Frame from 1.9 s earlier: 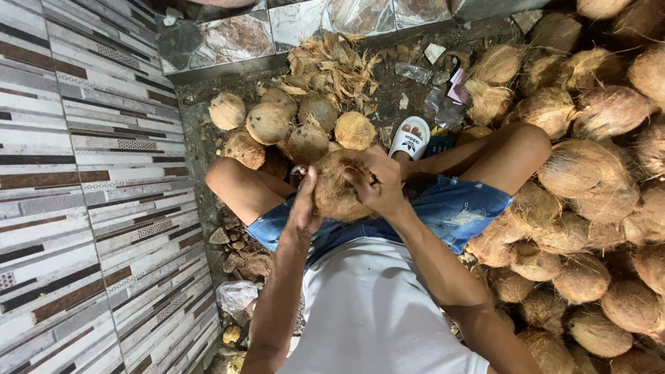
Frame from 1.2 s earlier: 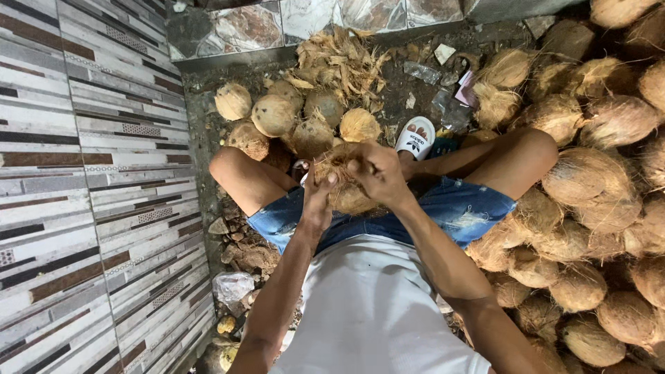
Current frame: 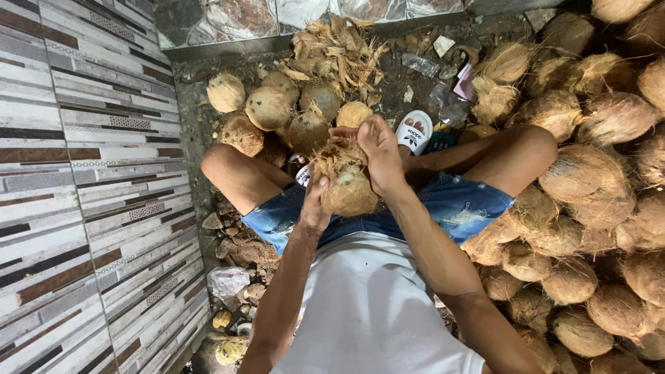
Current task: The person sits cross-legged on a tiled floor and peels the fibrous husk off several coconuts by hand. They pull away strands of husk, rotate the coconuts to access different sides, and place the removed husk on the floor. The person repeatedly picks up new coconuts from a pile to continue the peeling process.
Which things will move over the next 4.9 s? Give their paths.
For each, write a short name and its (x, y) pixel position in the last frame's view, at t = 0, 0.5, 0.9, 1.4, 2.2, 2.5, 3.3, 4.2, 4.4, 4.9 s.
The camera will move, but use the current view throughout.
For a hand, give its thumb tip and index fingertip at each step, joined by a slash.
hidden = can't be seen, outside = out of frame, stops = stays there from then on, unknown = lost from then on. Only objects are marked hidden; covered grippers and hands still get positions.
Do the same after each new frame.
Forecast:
brown fibrous coconut: (346, 182) (334, 181) (346, 183) (336, 179) (330, 177) (330, 175) (288, 172) (317, 213) (311, 219) (315, 211)
thick strip of coconut husk: hidden hidden (378, 135) (402, 134) (412, 113) (402, 102) (453, 88) (378, 39) (362, 45) hidden
left hand: (330, 180)/(325, 157) (323, 178)/(304, 166) (320, 178)/(327, 163) (300, 175)/(321, 162) (287, 175)/(317, 161) (290, 174)/(314, 164) (249, 177)/(276, 160) (290, 216)/(297, 210) (285, 220)/(290, 214) (288, 214)/(294, 207)
right hand: (352, 126)/(351, 142) (337, 159)/(349, 167) (399, 125)/(375, 133) (428, 130)/(410, 130) (402, 126)/(386, 142) (394, 129)/(376, 137) (435, 113)/(429, 123) (378, 49)/(392, 36) (364, 53)/(381, 32) (352, 56)/(368, 38)

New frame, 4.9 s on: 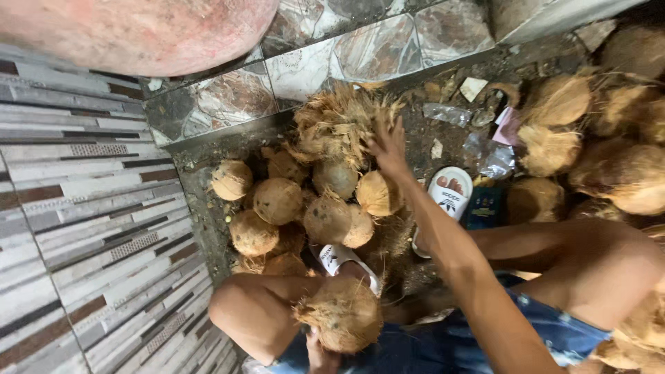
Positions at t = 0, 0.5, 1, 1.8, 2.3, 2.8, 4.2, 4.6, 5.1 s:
brown fibrous coconut: (345, 314) (366, 302) (393, 304) (383, 344) (384, 336) (377, 333) (379, 338) (384, 330) (381, 324)
tuft of coconut husk: hidden hidden hidden hidden hidden hidden (418, 313) (455, 304) (444, 302)
left hand: (315, 327)/(320, 310) (354, 298)/(336, 265) outside/(351, 295) (339, 327)/(361, 293) (350, 327)/(369, 292) (350, 330)/(347, 290) (336, 336)/(362, 301) (348, 337)/(365, 299) (346, 332)/(364, 298)
right hand: (363, 143)/(379, 115) (396, 373)/(363, 279) (416, 306)/(431, 256) outside/(400, 349) (409, 337)/(404, 335) outside/(424, 333) (416, 340)/(430, 351) (444, 309)/(447, 314) (437, 313)/(427, 289)

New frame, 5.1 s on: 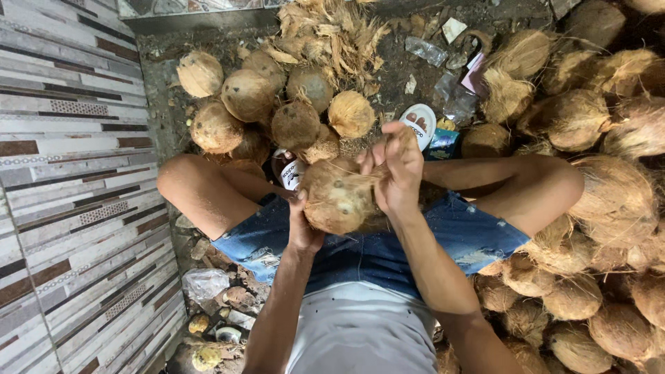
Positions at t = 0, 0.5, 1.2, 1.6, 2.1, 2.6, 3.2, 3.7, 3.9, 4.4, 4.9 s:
brown fibrous coconut: (337, 195) (343, 205) (314, 183) (314, 179) (310, 185) (308, 191) (309, 174) (332, 166) (334, 174) (334, 191) (332, 194)
tuft of coconut husk: (401, 143) (491, 117) (378, 102) (361, 38) hidden hidden hidden hidden hidden hidden hidden
left hand: (304, 188)/(325, 178) (310, 195)/(332, 187) (284, 179)/(303, 173) (286, 177)/(301, 171) (282, 180)/(294, 182) (283, 194)/(299, 194) (278, 172)/(297, 166) (299, 182)/(291, 157) (312, 177)/(300, 156) (307, 175)/(328, 166) (300, 187)/(319, 177)
right hand: (393, 150)/(387, 136) (484, 113)/(479, 110) (379, 99)/(378, 90) (363, 53)/(373, 38) (290, 43)/(317, 4) (293, 60)/(318, 12) (334, 107)/(322, 82) (345, 183)/(375, 155) (350, 194)/(361, 162) (366, 189)/(351, 184) (392, 158)/(379, 159)

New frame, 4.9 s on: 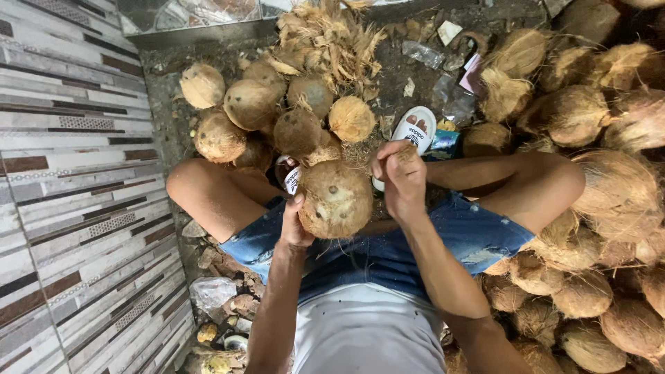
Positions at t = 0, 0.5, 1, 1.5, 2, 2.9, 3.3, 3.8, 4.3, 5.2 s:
brown fibrous coconut: (335, 199) (340, 210) (335, 210) (331, 207) (332, 204) (337, 183) (328, 194) (330, 191) (327, 198) (299, 187)
small wad of husk fibers: (406, 158) (368, 189) (389, 162) (373, 175) (384, 168) (396, 179) (349, 196) (359, 190) (399, 155) (333, 158)
left hand: (302, 194)/(321, 183) (311, 192)/(323, 183) (305, 194)/(324, 187) (300, 198)/(314, 183) (308, 197)/(303, 172) (330, 191)/(300, 170) (313, 195)/(304, 169) (315, 190)/(303, 170) (292, 199)/(314, 185) (262, 185)/(285, 171)
right hand: (392, 162)/(379, 163) (343, 190)/(343, 191) (368, 155)/(360, 170) (356, 177)/(350, 161) (361, 160)/(350, 174) (383, 164)/(366, 176) (330, 200)/(332, 176) (342, 173)/(342, 177) (391, 150)/(375, 164) (339, 176)/(334, 152)

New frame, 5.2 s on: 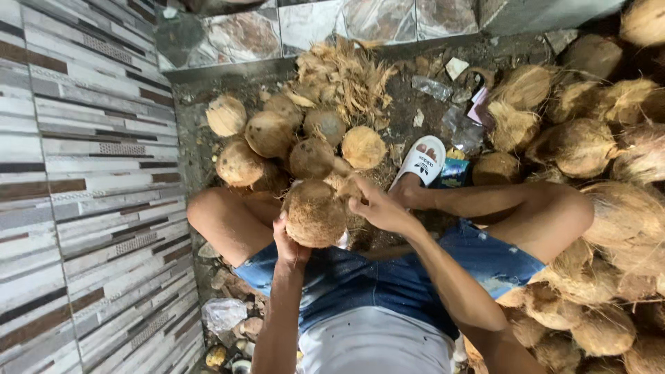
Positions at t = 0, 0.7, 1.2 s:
brown fibrous coconut: (314, 213) (316, 192) (314, 193)
small wad of husk fibers: (346, 187) (360, 147) (364, 64)
left hand: (279, 210)/(301, 198) (294, 188)/(302, 175) (294, 193)/(301, 183)
right hand: (352, 204)/(348, 181) (357, 148)/(352, 150) (362, 83)/(358, 70)

